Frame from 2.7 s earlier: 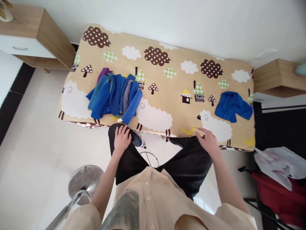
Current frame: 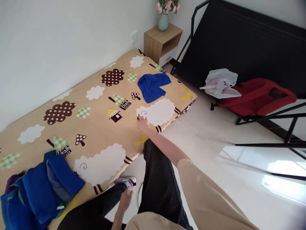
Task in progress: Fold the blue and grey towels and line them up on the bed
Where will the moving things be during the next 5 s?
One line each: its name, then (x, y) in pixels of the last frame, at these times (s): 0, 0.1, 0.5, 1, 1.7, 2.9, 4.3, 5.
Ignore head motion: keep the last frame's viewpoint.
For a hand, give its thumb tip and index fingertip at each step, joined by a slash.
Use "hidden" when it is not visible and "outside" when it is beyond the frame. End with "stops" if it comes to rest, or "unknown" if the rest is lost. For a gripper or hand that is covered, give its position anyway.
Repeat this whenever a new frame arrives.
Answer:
long blue towel: (153, 86) (153, 86) (153, 86) (146, 97) (128, 160) (129, 175) outside (118, 162)
left hand: (133, 191)/(136, 189) (136, 192)/(138, 190) (136, 190)/(140, 189) (135, 188)/(138, 186) (115, 212)/(117, 204) outside unknown
right hand: (140, 124)/(138, 122) (141, 119)/(139, 118) (150, 108)/(149, 105) (137, 123)/(135, 123) (119, 210)/(113, 208) (130, 189)/(121, 184) (139, 163)/(138, 158) (182, 116)/(179, 112)

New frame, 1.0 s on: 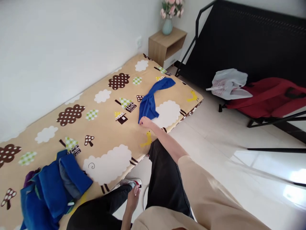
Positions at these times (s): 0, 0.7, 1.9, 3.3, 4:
long blue towel: (151, 100) (134, 162) (134, 177) outside (124, 164)
left hand: (141, 189)/(143, 187) (122, 213)/(123, 204) outside unknown
right hand: (142, 125)/(140, 125) (125, 210)/(119, 208) (136, 190)/(127, 185) (145, 164)/(143, 160) (188, 118)/(184, 114)

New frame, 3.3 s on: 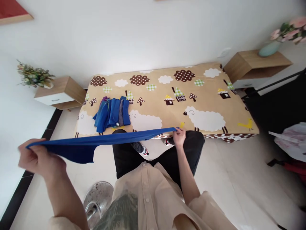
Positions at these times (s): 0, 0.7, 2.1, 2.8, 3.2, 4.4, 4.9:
long blue towel: (98, 142) (168, 118) (170, 104) (171, 110) (170, 109) (166, 111) (165, 108)
left hand: (38, 138)/(46, 142) (107, 105)/(107, 105) (138, 114)/(138, 114) (138, 124)/(138, 126) (156, 120)/(157, 115) (159, 125)/(161, 117) (158, 125)/(161, 118)
right hand: (176, 130)/(175, 128) (240, 116)/(239, 113) (206, 115)/(204, 115) (208, 128)/(204, 128) (185, 115)/(184, 112) (187, 109)/(190, 105) (166, 111)/(164, 106)

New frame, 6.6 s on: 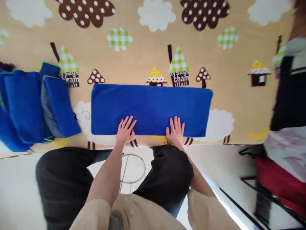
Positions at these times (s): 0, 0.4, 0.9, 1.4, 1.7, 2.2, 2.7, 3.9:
long blue towel: (151, 111) (157, 112) (164, 109) (163, 109) (163, 109) (162, 110) (163, 108) (141, 111)
left hand: (132, 129)/(137, 120) (134, 129)/(138, 118) (144, 109)/(144, 99) (106, 93)/(104, 82) (105, 97)/(98, 87) (102, 118)/(96, 108) (91, 128)/(84, 121) (94, 133)/(88, 126)
right hand: (168, 128)/(170, 117) (168, 128)/(170, 117) (168, 129)/(170, 117) (168, 129)/(170, 117) (168, 129)/(170, 117) (168, 129)/(170, 118) (169, 129)/(170, 117) (185, 130)/(179, 131)

